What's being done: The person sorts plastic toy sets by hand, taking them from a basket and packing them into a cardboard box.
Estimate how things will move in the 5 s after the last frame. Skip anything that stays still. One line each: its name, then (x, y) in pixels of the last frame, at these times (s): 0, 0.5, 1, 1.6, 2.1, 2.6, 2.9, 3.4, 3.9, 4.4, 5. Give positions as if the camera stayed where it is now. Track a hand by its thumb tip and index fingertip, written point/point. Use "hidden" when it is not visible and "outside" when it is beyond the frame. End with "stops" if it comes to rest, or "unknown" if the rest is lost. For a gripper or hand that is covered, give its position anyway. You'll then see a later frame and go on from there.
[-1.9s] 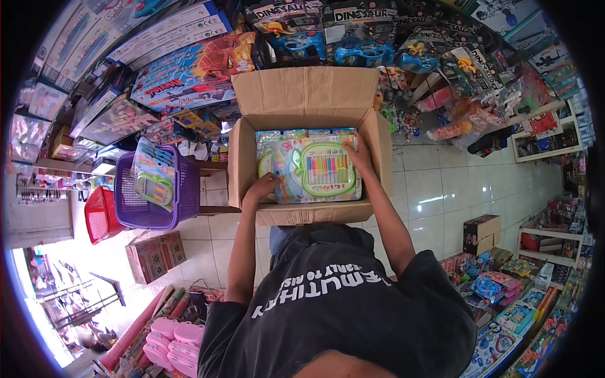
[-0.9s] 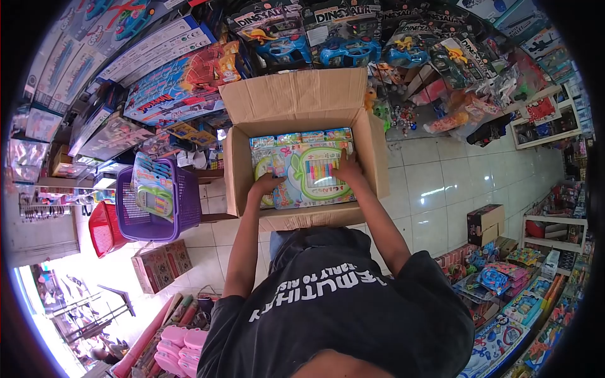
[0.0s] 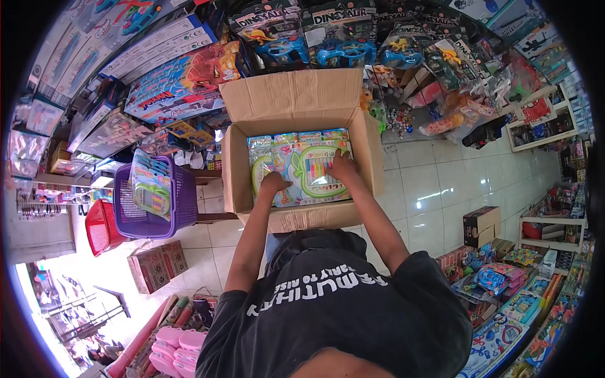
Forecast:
green apple abacus toy pack: (152, 186) (152, 186) (152, 186) (152, 186) (152, 186) (152, 184) (159, 181) (150, 182) (114, 174) (110, 181) (98, 176)
green apple abacus toy pack: hidden hidden hidden hidden hidden hidden hidden hidden (142, 190) (145, 187) (121, 194)
left hand: (293, 185)/(279, 186) (262, 191)/(265, 188) (240, 260)/(242, 261) (217, 287)/(222, 288) (155, 262)/(158, 257) (125, 200)/(121, 191) (132, 196)/(127, 185) (125, 206)/(124, 195) (89, 195)/(88, 188) (85, 203)/(85, 195) (77, 203)/(78, 197)
right hand: (326, 170)/(340, 150) (309, 188)/(311, 181) (272, 247)/(273, 248) (253, 252)/(255, 250) (172, 227)/(178, 233) (140, 193)/(142, 186) (148, 182)/(148, 169) (129, 194)/(134, 189) (152, 178)/(155, 172) (159, 184)/(162, 170) (136, 204)/(138, 195)

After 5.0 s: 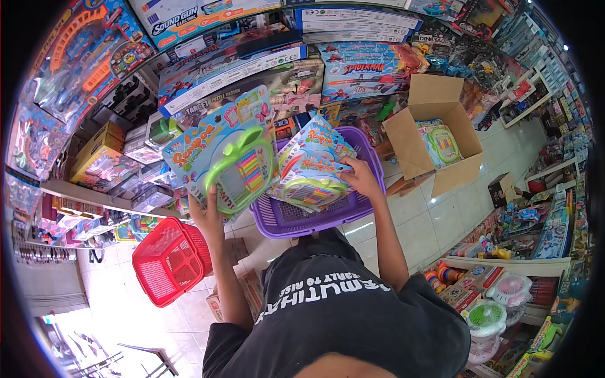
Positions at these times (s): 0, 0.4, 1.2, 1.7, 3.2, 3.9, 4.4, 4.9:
green apple abacus toy pack: (227, 155) (261, 153) (328, 162) (370, 149) (398, 108) (405, 109) (416, 118) (419, 119)
green apple abacus toy pack: (314, 165) (316, 165) (332, 157) (406, 138) (485, 109) (455, 135) stops
left hand: (210, 187)/(203, 179) (240, 185)/(229, 171) (306, 172)/(298, 154) (364, 143)/(354, 130) (403, 95)/(403, 96) (412, 90)/(413, 95) (423, 99)/(424, 104) (422, 99)/(423, 104)
right hand: (340, 178)/(341, 166) (349, 172)/(351, 160) (364, 142)/(369, 125) (418, 176)/(431, 165) (482, 122)/(481, 114) (449, 137)/(441, 129) (440, 140)/(438, 124) (438, 145)/(440, 137)

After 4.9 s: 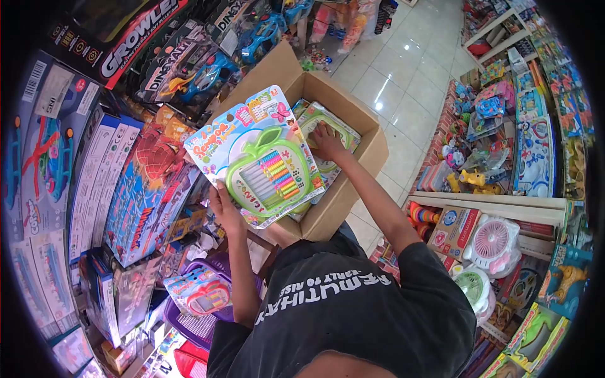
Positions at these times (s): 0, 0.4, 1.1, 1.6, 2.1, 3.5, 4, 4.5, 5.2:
green apple abacus toy pack: (257, 158) (265, 130) (305, 131) (309, 139) (311, 153) (316, 150) (310, 152) stops
green apple abacus toy pack: (321, 144) (317, 187) (317, 187) (317, 187) hidden hidden hidden hidden hidden
left hand: (219, 184)/(227, 182) (232, 170)/(235, 160) (231, 154)/(244, 141) (278, 162)/(276, 161) (286, 178)/(275, 180) (293, 169)/(290, 158) (343, 262)/(343, 262) (316, 278)/(310, 273) (296, 301)/(292, 294)
right hand: (310, 152)/(310, 134) (338, 146)/(331, 142) (363, 122)/(359, 109) (344, 112)/(344, 99) (334, 120)/(332, 106) (323, 163)/(331, 146) (361, 224)/(361, 221) (349, 292)/(348, 292) (331, 307)/(331, 306)

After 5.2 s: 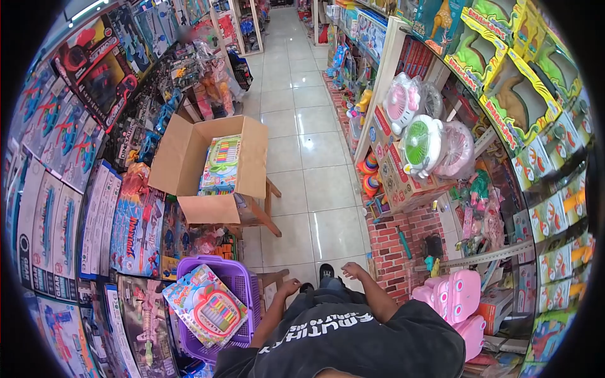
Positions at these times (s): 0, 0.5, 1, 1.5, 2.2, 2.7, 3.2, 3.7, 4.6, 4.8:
red apple abacus toy pack: (206, 305) (206, 305) (206, 305) (206, 305) (210, 307) (210, 308) (181, 303) (233, 257) (237, 123) (211, 109)
yellow apple abacus toy pack: hidden hidden hidden hidden hidden hidden hidden (229, 264) (194, 197) (181, 194)
left hand: (303, 283)/(299, 283) (302, 300)/(298, 299) (299, 308)/(297, 301) (213, 323)/(202, 316) (195, 322)/(183, 318) (202, 322)/(192, 315) (170, 330)/(162, 321) (203, 286)/(208, 276) (176, 217)/(181, 215) (165, 215)/(170, 213)
right hand: (340, 268)/(342, 269) (342, 292)/(344, 292) (332, 289)/(331, 290) (266, 288)/(265, 286) (221, 318)/(216, 300) (221, 319)/(217, 303) (207, 290)/(200, 268) (265, 243)/(267, 232) (257, 120)/(256, 108) (235, 100)/(232, 90)

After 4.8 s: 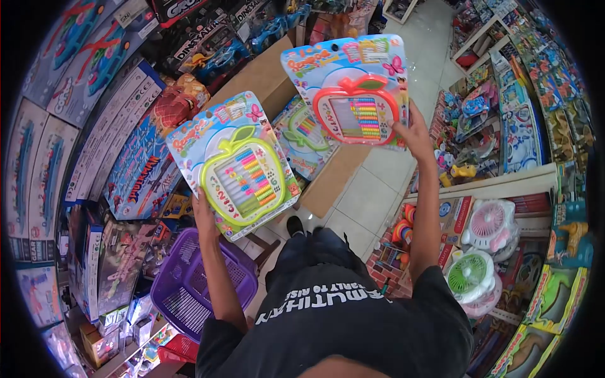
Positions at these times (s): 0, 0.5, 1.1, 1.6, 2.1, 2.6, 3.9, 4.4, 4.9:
red apple abacus toy pack: (350, 94) (310, 99) (310, 132) (314, 131) (327, 130) hidden (320, 152) hidden hidden
yellow apple abacus toy pack: (234, 166) (229, 147) (235, 126) (245, 127) (266, 121) (293, 97) (301, 108) (307, 123) (310, 127)
left hand: (199, 187)/(207, 179) (197, 190)/(196, 181) (202, 161)/(203, 157) (214, 156)/(214, 153) (236, 142)/(236, 137) (276, 125)/(272, 111) (261, 121)/(260, 114) (270, 138)/(264, 127) (278, 140)/(263, 133)
right hand: (392, 120)/(396, 99) (328, 87)/(319, 77) (301, 113)/(293, 110) (306, 123)/(299, 108) (309, 136)/(309, 117) (346, 135)/(339, 133) (336, 98)/(344, 81) (331, 113)/(334, 97) (309, 150)/(313, 132)

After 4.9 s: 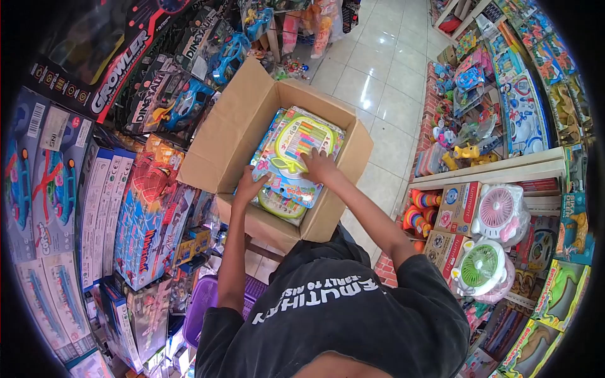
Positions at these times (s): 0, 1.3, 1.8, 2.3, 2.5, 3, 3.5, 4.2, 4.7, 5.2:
cardboard box: (284, 159) (278, 180) (277, 195) (283, 181) (286, 173) (289, 163) (286, 172) (270, 166) (270, 157) (283, 162)
left hand: (268, 174)/(251, 166) (270, 226)/(267, 221) (271, 265)/(264, 247) (286, 239)/(271, 213) (293, 234)/(281, 208) (294, 231)/(286, 208) (292, 234)/(286, 210) (258, 219)/(238, 206) (231, 195)/(206, 189) (246, 207)/(230, 185)
right hand: (303, 177)/(303, 155) (296, 245)/(279, 235) (294, 248)/(282, 238) (297, 235)/(301, 214) (306, 225)/(315, 203) (353, 196)/(353, 190) (352, 179)/(348, 171) (301, 194)/(302, 184) stops

